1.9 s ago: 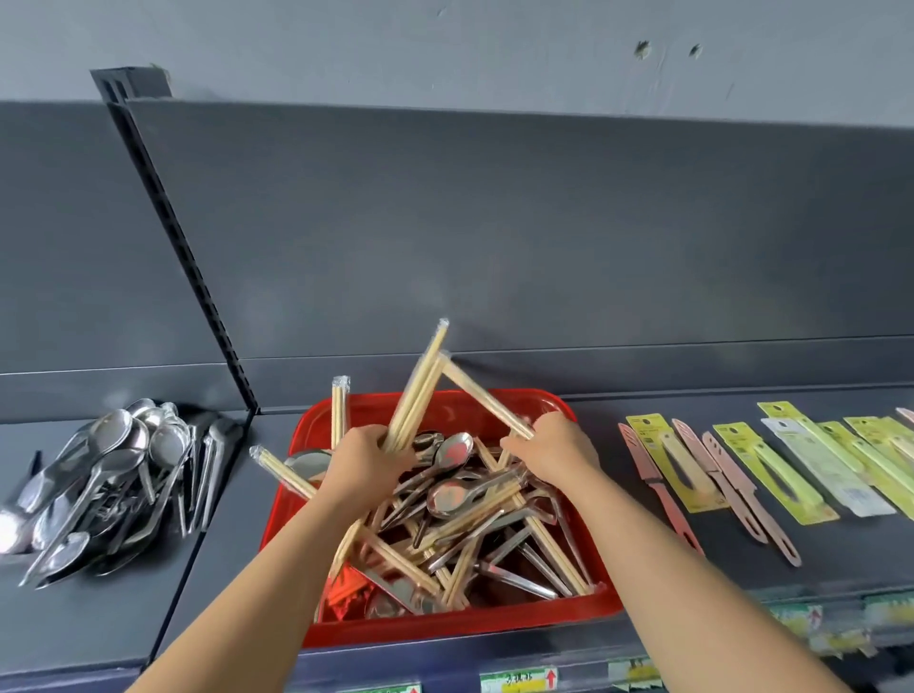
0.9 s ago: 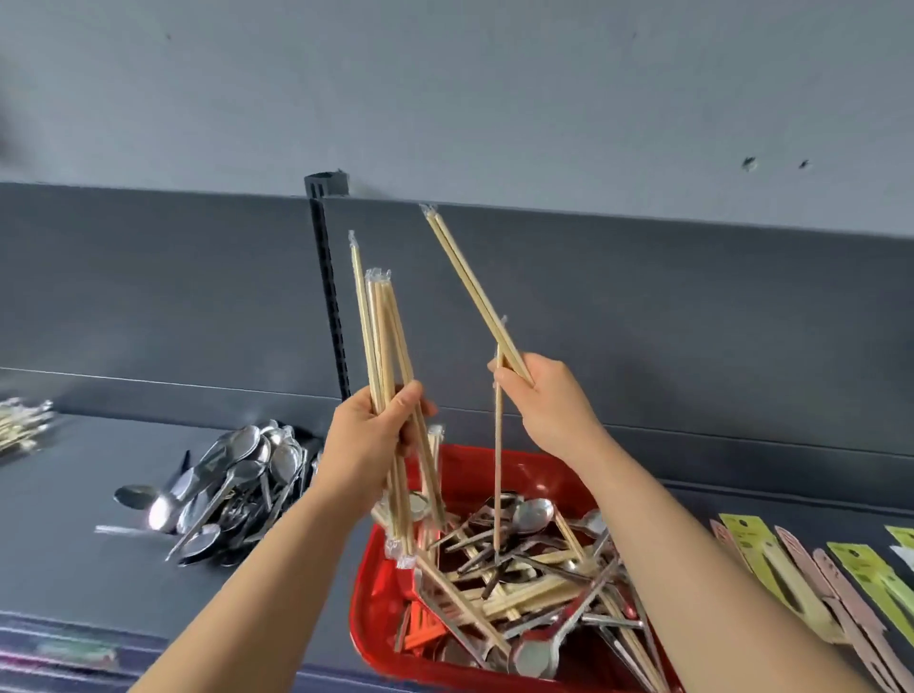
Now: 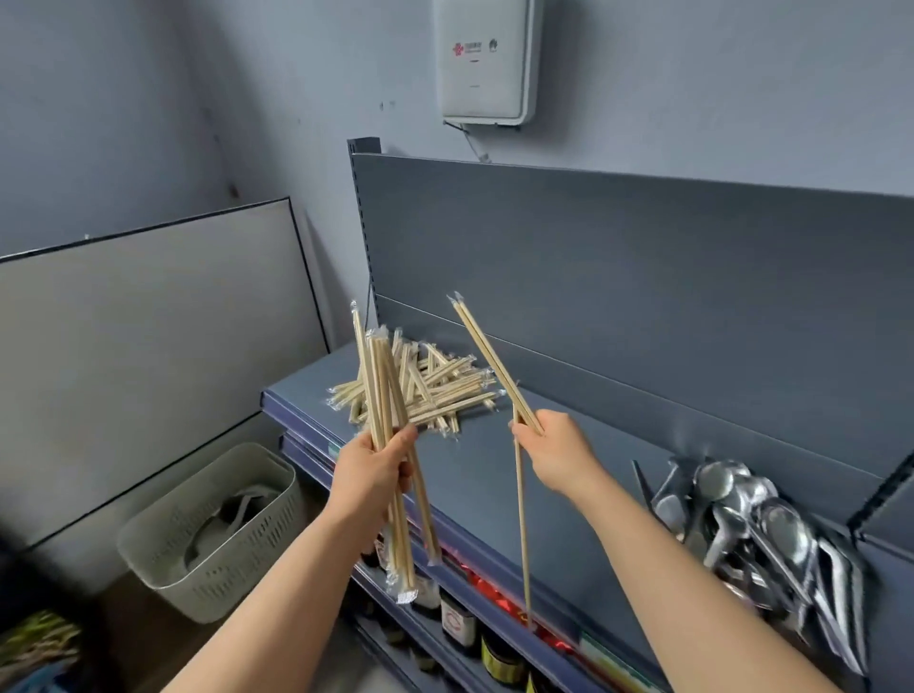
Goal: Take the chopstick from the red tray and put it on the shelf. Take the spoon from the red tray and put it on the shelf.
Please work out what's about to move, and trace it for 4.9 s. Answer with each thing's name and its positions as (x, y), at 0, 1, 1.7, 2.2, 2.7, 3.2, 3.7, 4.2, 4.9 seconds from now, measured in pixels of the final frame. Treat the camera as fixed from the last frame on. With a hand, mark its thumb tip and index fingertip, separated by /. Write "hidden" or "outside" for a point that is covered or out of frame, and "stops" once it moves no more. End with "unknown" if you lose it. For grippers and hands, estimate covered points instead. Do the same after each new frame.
bunch of wrapped chopsticks: (390, 457) (386, 370) (381, 372) hidden hidden hidden hidden hidden hidden
few wrapped chopsticks: (514, 403) (436, 351) (429, 371) (429, 371) hidden hidden hidden hidden hidden
left hand: (414, 426)/(407, 441) (400, 356)/(387, 352) (407, 363)/(413, 352) (563, 489)/(576, 484) outside outside outside outside outside
right hand: (516, 422)/(523, 444) (453, 359)/(448, 371) (476, 387)/(492, 379) outside/(804, 690) outside outside outside outside outside

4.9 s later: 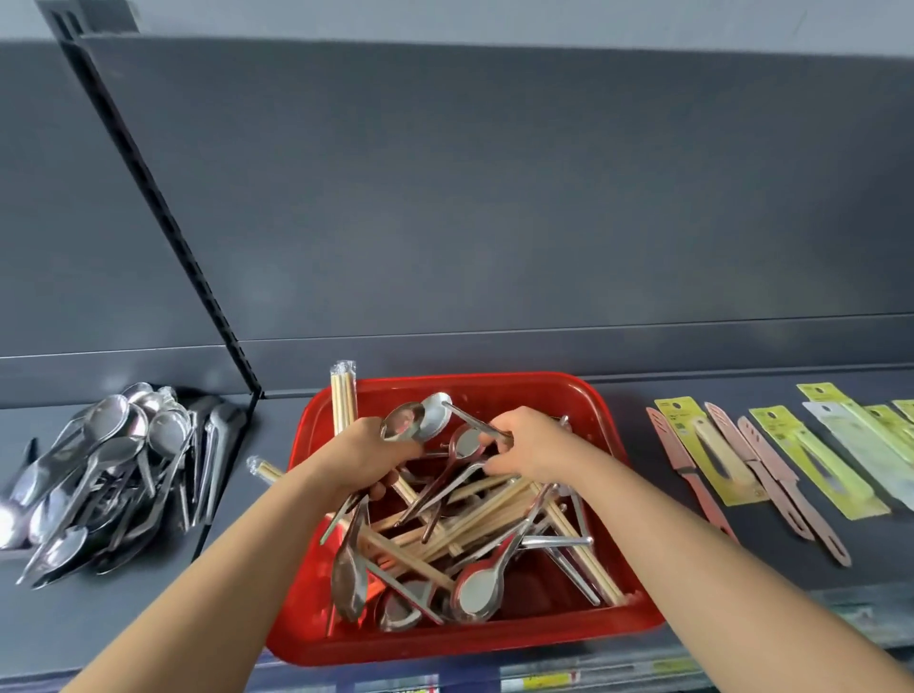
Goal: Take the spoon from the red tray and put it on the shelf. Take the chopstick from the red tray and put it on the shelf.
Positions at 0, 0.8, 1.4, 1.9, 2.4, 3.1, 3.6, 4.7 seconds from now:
bunch of metal spoons: (374, 486) (374, 492) (170, 430) (50, 473) (78, 463) hidden hidden hidden
pair of metal spoons: (486, 433) (519, 393) (349, 350) (178, 444) (186, 473) hidden hidden hidden
bunch of wrapped chopsticks: hidden hidden hidden (363, 534) (363, 534) (362, 518) (362, 507) (371, 442)
bunch of wrapped chopsticks: hidden hidden hidden hidden hidden hidden (422, 495) (479, 371)
left hand: (417, 444)/(398, 455) (419, 476)/(399, 463) (199, 391)/(195, 397) (73, 438)/(64, 454) (83, 438)/(91, 412) (93, 379)/(100, 366) (305, 455)/(292, 442) (378, 422)/(353, 426)
right hand: (486, 465)/(495, 455) (493, 398)/(494, 404) (326, 349)/(333, 369) (179, 434)/(174, 450) (186, 446)/(227, 406) (238, 395)/(267, 362) (395, 483)/(408, 453) (477, 339)/(463, 330)

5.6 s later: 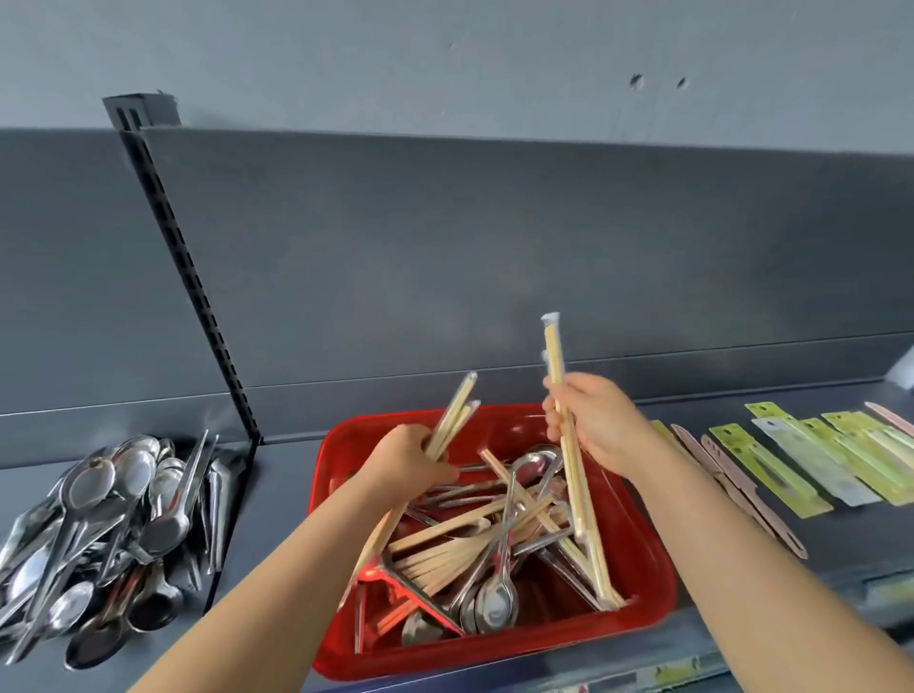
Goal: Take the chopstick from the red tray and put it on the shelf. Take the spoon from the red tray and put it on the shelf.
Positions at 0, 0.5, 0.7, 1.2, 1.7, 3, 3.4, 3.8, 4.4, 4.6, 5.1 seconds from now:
bunch of wrapped chopsticks: (407, 486) (419, 504) (409, 502) (400, 449) (250, 424) outside outside outside hidden hidden hidden
bunch of wrapped chopsticks: (574, 457) (552, 507) (548, 499) (556, 430) (396, 395) outside outside outside hidden hidden hidden
left hand: (453, 473)/(439, 464) (431, 520)/(433, 513) (418, 504)/(424, 502) (434, 431)/(425, 445) (279, 379)/(286, 393) outside outside outside outside outside (227, 632)/(231, 629)
right hand: (549, 391)/(539, 398) (523, 499)/(533, 492) (520, 500)/(527, 490) (520, 389)/(530, 404) (368, 347)/(383, 365) outside outside outside outside outside outside

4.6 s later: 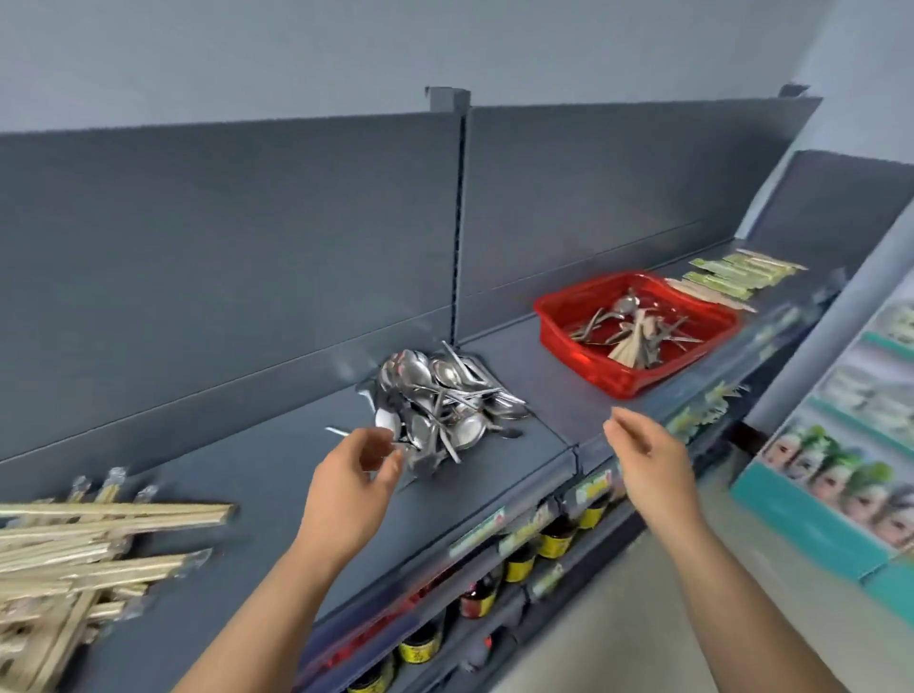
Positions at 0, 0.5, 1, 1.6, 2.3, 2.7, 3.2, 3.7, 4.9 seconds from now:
bunch of metal spoons: hidden hidden (611, 310) (585, 329) (583, 288) (573, 311) (560, 320) (515, 320) (414, 410)
pair of metal spoons: hidden hidden hidden (639, 313) (637, 273) (630, 335) (612, 333) (567, 295) (454, 390)
left hand: (398, 453)/(397, 443) (631, 350)/(633, 348) (612, 325)/(598, 318) (585, 331)/(582, 330) (584, 274)/(591, 282) (567, 298)/(577, 310) (553, 300)/(560, 316) (492, 298)/(507, 312) (398, 366)/(358, 363)
right hand: (605, 423)/(605, 409) (791, 372)/(782, 363) (717, 300)/(711, 295) (654, 312)/(657, 314) (639, 245)/(638, 255) (611, 315)/(617, 320) (594, 307)/(599, 315) (557, 266)/(562, 275) (470, 358)/(468, 345)

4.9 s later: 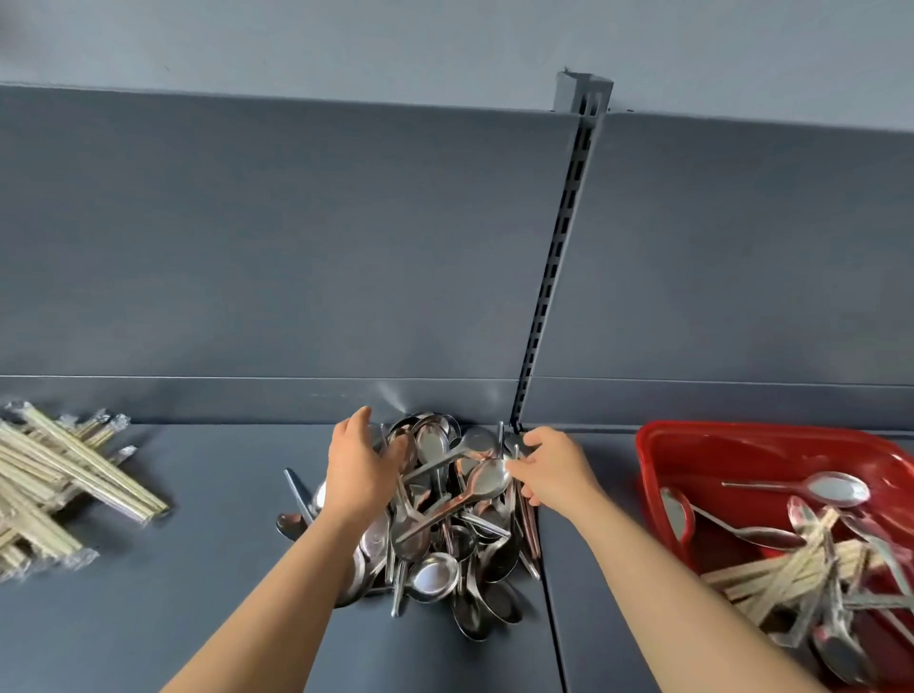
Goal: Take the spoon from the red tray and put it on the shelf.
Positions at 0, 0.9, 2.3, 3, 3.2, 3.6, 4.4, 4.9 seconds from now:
bunch of metal spoons: (807, 593) (807, 593) (828, 584) (866, 550) (856, 485) (614, 448) (413, 487) (409, 526)
pair of metal spoons: hidden (867, 607) (883, 610) (911, 588) outside (685, 446) (475, 475) (476, 479)
left hand: (401, 436)/(366, 409) (746, 511)/(740, 479) (822, 537)/(814, 547) (846, 498)/(859, 520) (822, 423)/(818, 448) (592, 390)/(592, 407) (407, 439)/(403, 447) (410, 425)/(401, 406)
right hand: (508, 462)/(521, 440) (869, 517)/(866, 518) (904, 592)/(906, 596) outside outside (714, 380)/(718, 385) (504, 435)/(503, 443) (550, 425)/(546, 426)

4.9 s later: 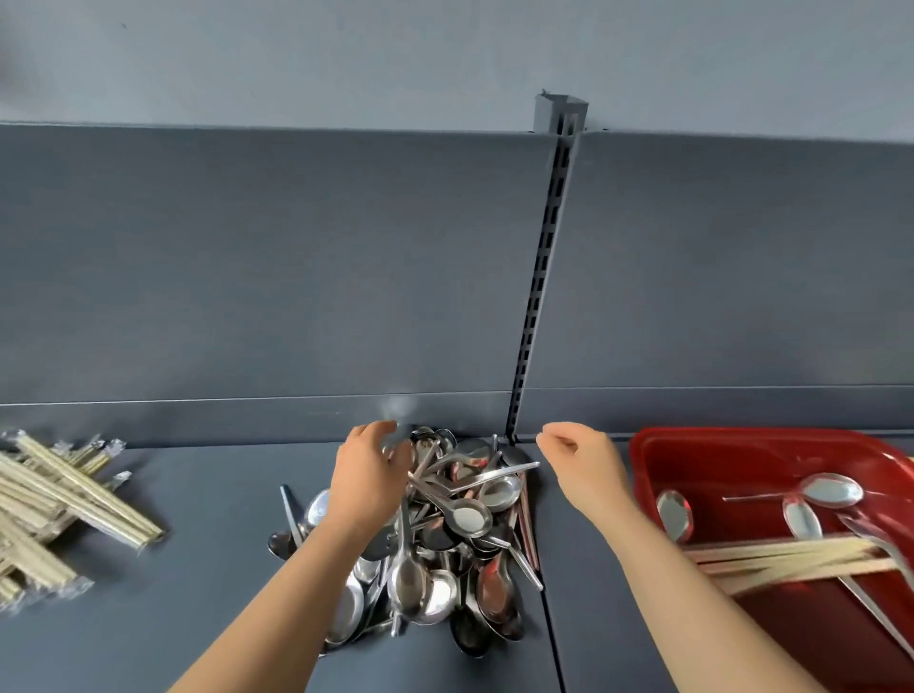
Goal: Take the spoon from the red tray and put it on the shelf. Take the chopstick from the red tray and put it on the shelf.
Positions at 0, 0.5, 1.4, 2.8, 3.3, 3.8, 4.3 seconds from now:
two wrapped chopstick packs: (778, 550) (778, 550) (759, 530) (748, 438) (644, 448) outside outside
two wrapped chopstick packs: (800, 573) (800, 573) (761, 568) (813, 446) (686, 389) (264, 457) (70, 477)
left hand: (404, 440)/(395, 422) (691, 462)/(692, 453) (780, 561)/(747, 530) (748, 411)/(732, 434) (640, 421)/(628, 452) (40, 620)/(44, 673) outside
right hand: (543, 436)/(540, 437) (851, 482)/(841, 467) (884, 562)/(853, 540) (886, 473)/outside (742, 426)/(734, 458) (301, 506)/(316, 547) (81, 508)/(82, 544)

